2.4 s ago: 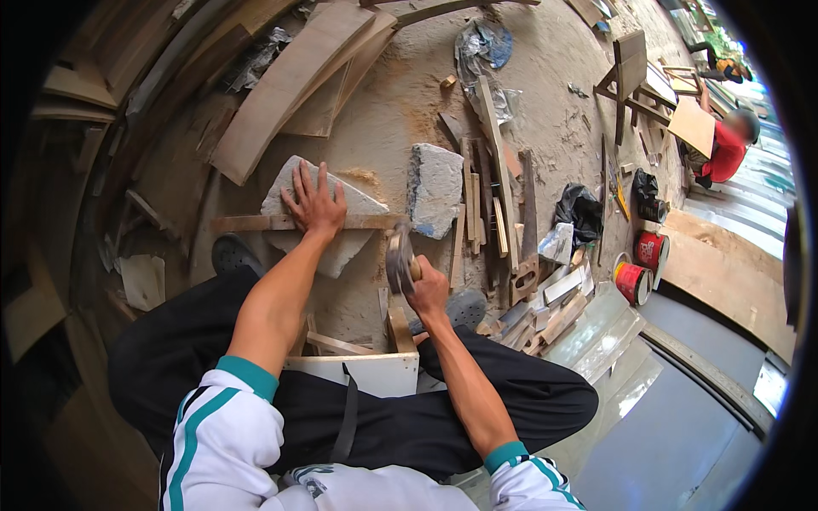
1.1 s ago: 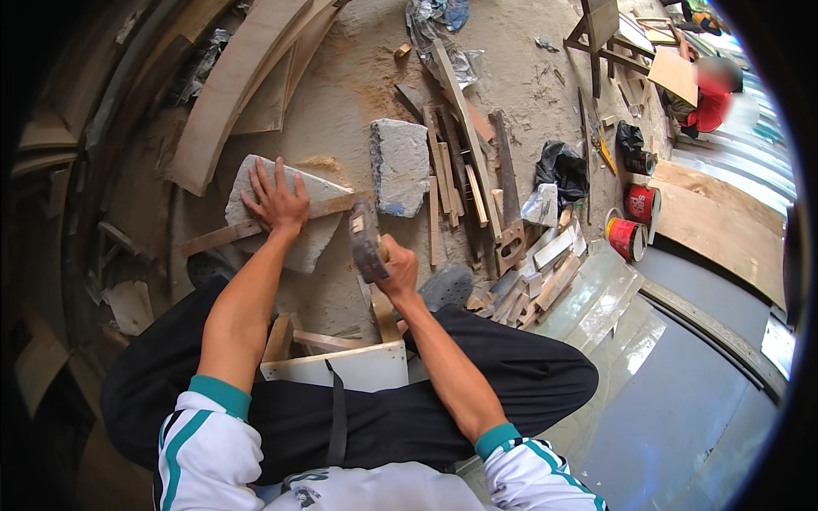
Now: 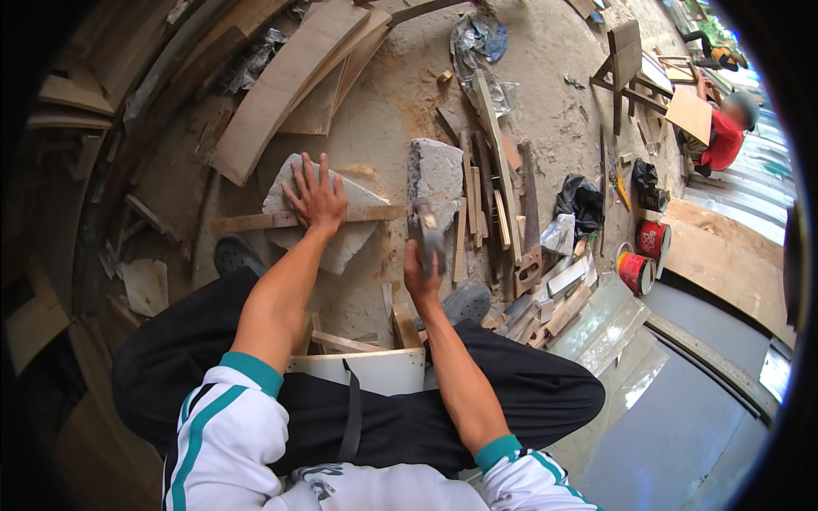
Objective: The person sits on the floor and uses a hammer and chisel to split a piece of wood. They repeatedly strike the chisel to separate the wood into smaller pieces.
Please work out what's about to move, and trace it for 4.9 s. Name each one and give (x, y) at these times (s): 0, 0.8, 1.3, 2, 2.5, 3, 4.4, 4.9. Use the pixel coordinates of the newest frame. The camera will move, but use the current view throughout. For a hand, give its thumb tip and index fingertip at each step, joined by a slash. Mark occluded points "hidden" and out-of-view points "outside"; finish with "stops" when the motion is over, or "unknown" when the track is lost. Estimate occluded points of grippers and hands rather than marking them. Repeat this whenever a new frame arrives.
claw hammer with wooden handle: (426, 240) (419, 234) (419, 229) (447, 251) (465, 265) (431, 272) (473, 241) (459, 237)
long brown wood strip: hidden (308, 213) (311, 208) (313, 202) (347, 204) (333, 228) (383, 242) (368, 243)
right hand: (410, 243)/(409, 251) (404, 247)/(407, 253) (412, 241)/(414, 252) (437, 275)/(448, 288) (465, 305)/(477, 318) (447, 323)/(453, 328) (473, 272)/(487, 276) (460, 263)/(472, 268)

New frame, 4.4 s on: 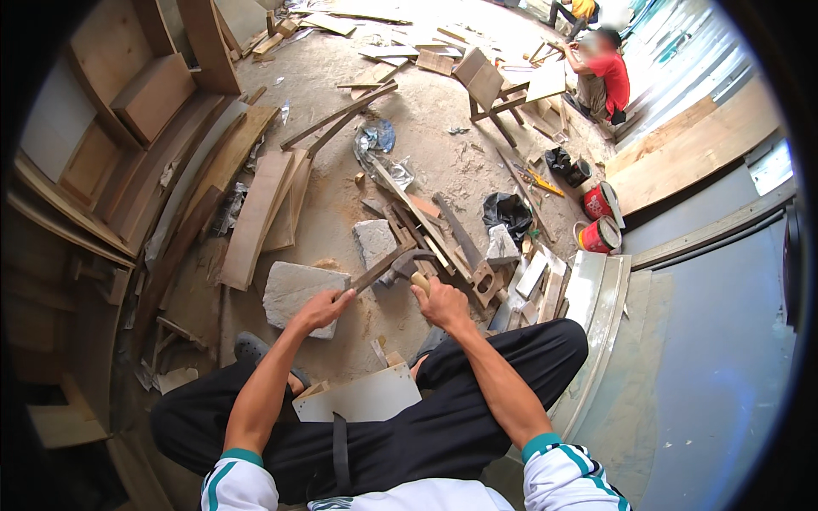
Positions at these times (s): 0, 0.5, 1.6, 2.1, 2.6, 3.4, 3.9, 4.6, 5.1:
claw hammer with wooden handle: (417, 276) (408, 280) (397, 289) (395, 329) (397, 331) (409, 346) stops
long brown wood strip: (345, 295) (335, 299) (318, 307) (339, 281) (349, 285) (361, 322) (370, 312) (362, 314) (384, 305)
left hand: (353, 292)/(342, 309) (353, 292)/(338, 314) (349, 286)/(331, 309) (358, 262)/(343, 289) (360, 292)/(347, 292) (360, 334)/(355, 327) (370, 323)/(360, 321) (366, 322)/(359, 320) (387, 311)/(379, 310)
right hand: (414, 289)/(433, 292) (406, 290)/(424, 295) (396, 292)/(411, 299) (390, 335)/(400, 341) (395, 340)/(410, 340) (431, 320)/(429, 321) (428, 320)/(428, 320) (428, 319)/(429, 321) (452, 299)/(450, 295)

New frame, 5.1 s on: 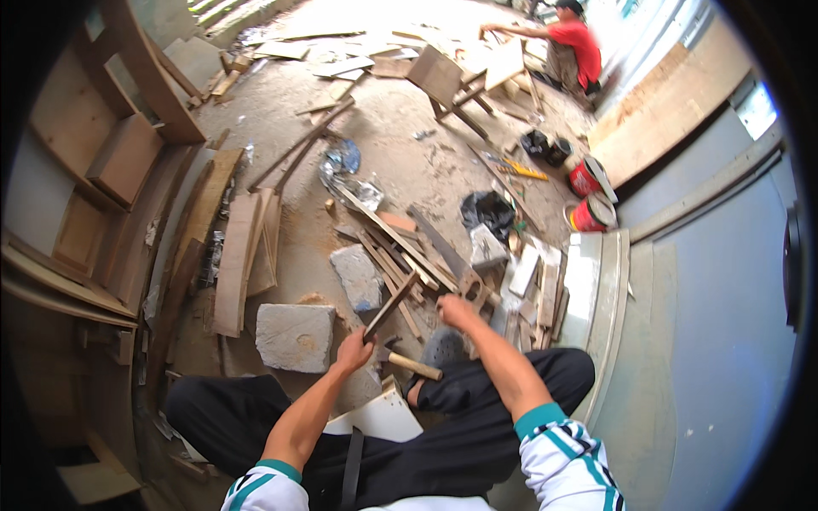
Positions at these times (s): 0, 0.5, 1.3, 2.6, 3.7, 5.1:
claw hammer with wooden handle: (406, 363) (406, 363) (406, 363) (288, 334) (304, 345) (367, 313)
long brown wood strip: (368, 333) (386, 319) (325, 318) (235, 391) (203, 361) (203, 361)
left hand: (375, 337)/(368, 336) (391, 325)/(387, 325) (336, 317)/(329, 317) (243, 394)/(228, 384) (266, 360)/(274, 373) (346, 328)/(346, 328)
right hand: (443, 312)/(440, 308) (501, 269)/(503, 265) (403, 297)/(410, 296) (295, 343)/(295, 334) (309, 355)/(326, 351) (404, 297)/(408, 293)

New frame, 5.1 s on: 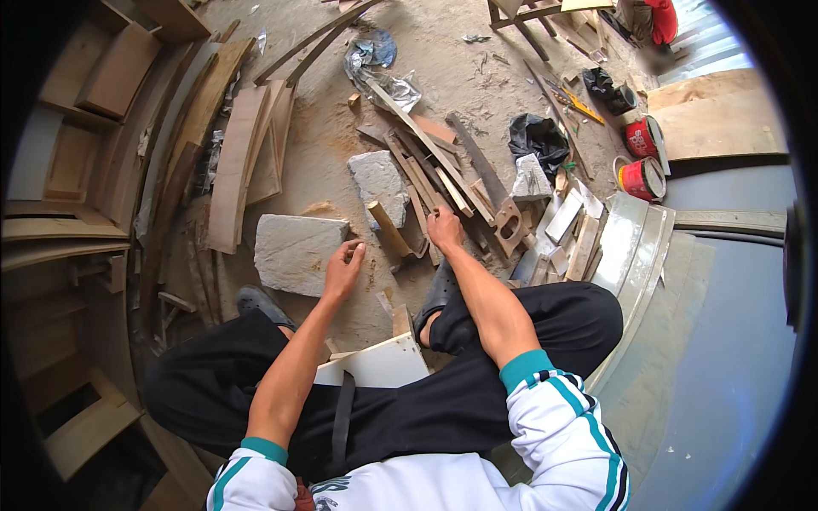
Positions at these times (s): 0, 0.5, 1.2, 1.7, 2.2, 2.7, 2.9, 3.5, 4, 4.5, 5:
dark weathered wood strip with nails: (438, 179) (438, 179) (438, 179) (438, 179) (438, 179) (438, 179) (445, 187) (421, 183) (353, 161) (279, 241) (298, 259)
short pale wood stick: (413, 176) (409, 169) (402, 175) (421, 171) (466, 167) (452, 160) stops
left hand: (362, 247)/(362, 245) (362, 256)/(361, 255) (365, 258)/(364, 258) (372, 259)/(370, 258) (370, 264)/(368, 263) (364, 266)/(363, 266) (364, 270)/(362, 269) (363, 265)/(361, 264) (354, 233)/(359, 234) (273, 230)/(284, 226) (296, 254)/(304, 254)
right hand: (432, 216)/(437, 211) (432, 209)/(438, 203) (412, 207)/(419, 209) (445, 204)/(441, 206) (487, 195)/(490, 193) (478, 225)/(482, 223) (474, 238)/(484, 236) (453, 223)/(458, 227) (419, 190)/(418, 198) (371, 254)/(359, 227) (372, 243)/(365, 224)

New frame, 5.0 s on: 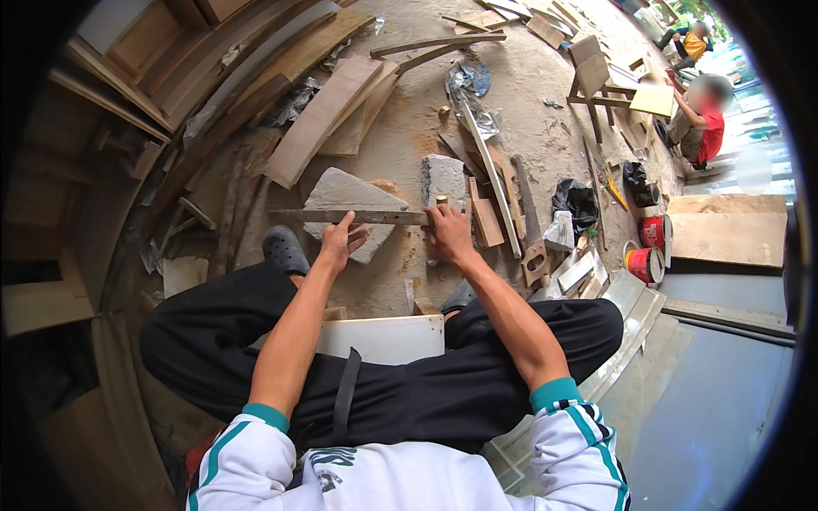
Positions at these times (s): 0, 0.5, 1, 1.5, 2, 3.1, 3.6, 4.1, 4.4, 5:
claw hammer with wooden handle: (440, 207) (440, 207) (450, 229) (457, 270) (422, 244) (431, 228) (422, 226) (421, 231) (424, 235) (431, 232)
dark weathered wood strip with nails: (355, 217) (355, 214) (358, 213) (363, 212) (361, 216) (388, 208) stops
left hand: (353, 213)/(357, 218) (359, 236)/(347, 211) (372, 231)/(360, 204) (372, 220)/(363, 203) (358, 199)/(350, 188) (393, 189)/(387, 184) (392, 196)/(388, 200) stops
right hand: (426, 231)/(427, 212) (421, 205)/(421, 187) (446, 216)/(447, 209) (451, 281)/(461, 282) (421, 264)/(431, 261) (423, 246)/(430, 253) (416, 244)/(426, 249) (418, 246)/(428, 252) (418, 245)/(429, 250) (421, 248)/(424, 257)

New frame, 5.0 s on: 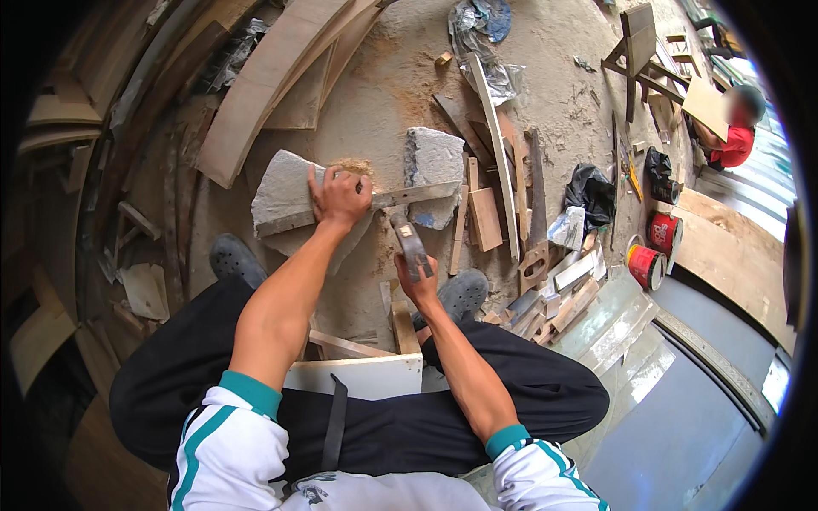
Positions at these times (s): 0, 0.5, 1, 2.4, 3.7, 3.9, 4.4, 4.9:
claw hammer with wooden handle: (412, 252) (438, 212) (443, 216) (444, 190) (457, 175) (447, 196) (454, 163) (456, 166)
right hand: (399, 251)/(402, 259) (418, 218)/(430, 231) (425, 223)/(438, 234) (429, 209)/(440, 209) (438, 182)/(447, 197) (434, 201)/(440, 214) (441, 168)/(442, 177) (444, 177)/(448, 186)

